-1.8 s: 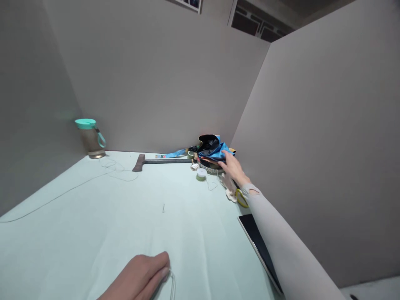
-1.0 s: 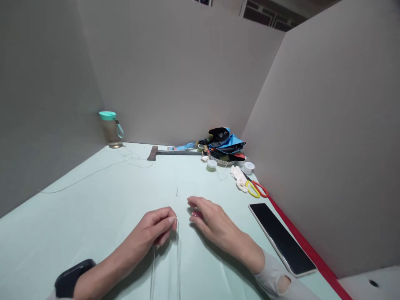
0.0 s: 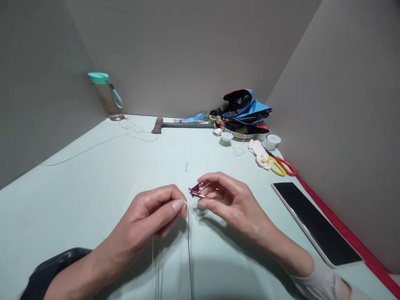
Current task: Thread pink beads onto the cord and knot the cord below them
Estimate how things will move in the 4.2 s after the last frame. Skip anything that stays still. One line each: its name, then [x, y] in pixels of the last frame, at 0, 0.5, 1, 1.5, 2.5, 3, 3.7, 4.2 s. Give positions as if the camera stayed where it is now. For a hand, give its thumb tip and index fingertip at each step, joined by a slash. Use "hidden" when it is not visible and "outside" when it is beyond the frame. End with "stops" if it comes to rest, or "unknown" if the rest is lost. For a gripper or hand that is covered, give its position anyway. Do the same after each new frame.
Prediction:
pink binder clip: [196, 191] [193, 200] [196, 201] [196, 203] [196, 205] stops
left hand: [183, 199]/[181, 221] [182, 199]/[179, 224] [182, 198]/[178, 223] [184, 198]/[174, 224] [186, 200]/[173, 227] stops
right hand: [197, 202]/[198, 186] [190, 216]/[198, 197] [196, 209]/[203, 200] [195, 212]/[201, 201] [196, 212]/[201, 205] [196, 210]/[200, 204] [196, 210]/[200, 205] [195, 212]/[198, 207]

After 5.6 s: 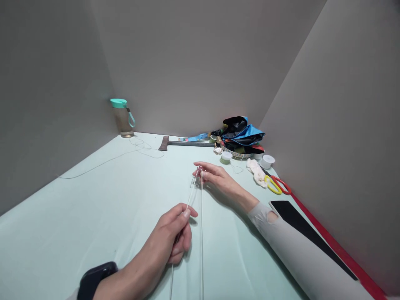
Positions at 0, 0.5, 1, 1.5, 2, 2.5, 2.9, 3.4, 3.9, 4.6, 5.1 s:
pink binder clip: [199, 171] [198, 179] [194, 181] [195, 184] [195, 184] [201, 192] [198, 192] [195, 182] [192, 184] stops
long white cord: [202, 208] [201, 209] [199, 212] [199, 220] [214, 204] [197, 221] [197, 228] [198, 208] [191, 208] [205, 189] [199, 182]
left hand: [192, 210]/[197, 218] [200, 221]/[203, 239] [200, 227]/[202, 243] [200, 234]/[202, 247] [201, 243]/[199, 252] [190, 243]/[184, 255] [182, 199]/[186, 197] [194, 176]/[195, 180] [188, 180]/[190, 185] [193, 182]/[197, 183] [192, 182]/[197, 184]
right hand: [200, 172]/[194, 166] [197, 178]/[191, 178] [202, 182]/[183, 178] [200, 200]/[203, 200] [222, 206]/[218, 200] [218, 178]/[218, 180] [206, 195]/[199, 194] [207, 183]/[193, 183] [194, 181]/[186, 172] [218, 188]/[216, 187] [205, 181]/[206, 187]

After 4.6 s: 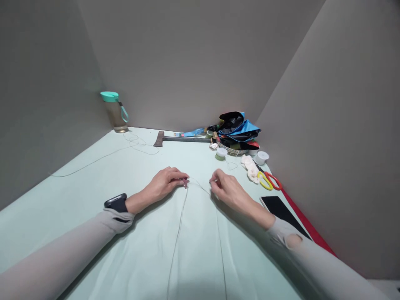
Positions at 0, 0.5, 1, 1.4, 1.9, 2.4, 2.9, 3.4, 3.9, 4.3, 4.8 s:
long white cord: [199, 186] [193, 179] [188, 181] [188, 176] [185, 195] stops
left hand: [186, 179]/[190, 180] [185, 180]/[191, 181] [185, 180]/[190, 184] [184, 180]/[190, 183] [167, 177]/[173, 170] [100, 162]/[95, 157] [104, 163]/[100, 156] [96, 164]/[90, 158] [109, 163]/[105, 158] [110, 165]/[105, 158] [120, 160]/[117, 154]
right hand: [211, 185]/[209, 184] [198, 179]/[198, 185] [205, 125]/[211, 127] [188, 103]/[190, 107] [205, 190]/[198, 190] [213, 196]/[202, 201] [216, 198]/[205, 206] [219, 199]/[207, 208] [218, 202]/[207, 209] [219, 205]/[206, 216] [210, 203]/[197, 214]

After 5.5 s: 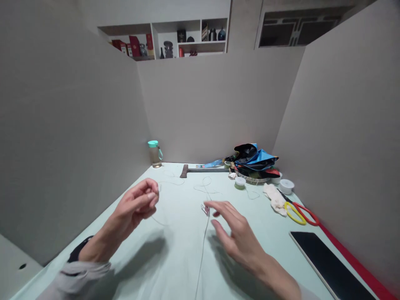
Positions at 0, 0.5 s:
thin pale cord: [160, 187] [123, 242]
left hand: [157, 194]/[155, 196] [108, 203]/[104, 203]
right hand: [213, 223]/[202, 206] [120, 225]/[117, 219]

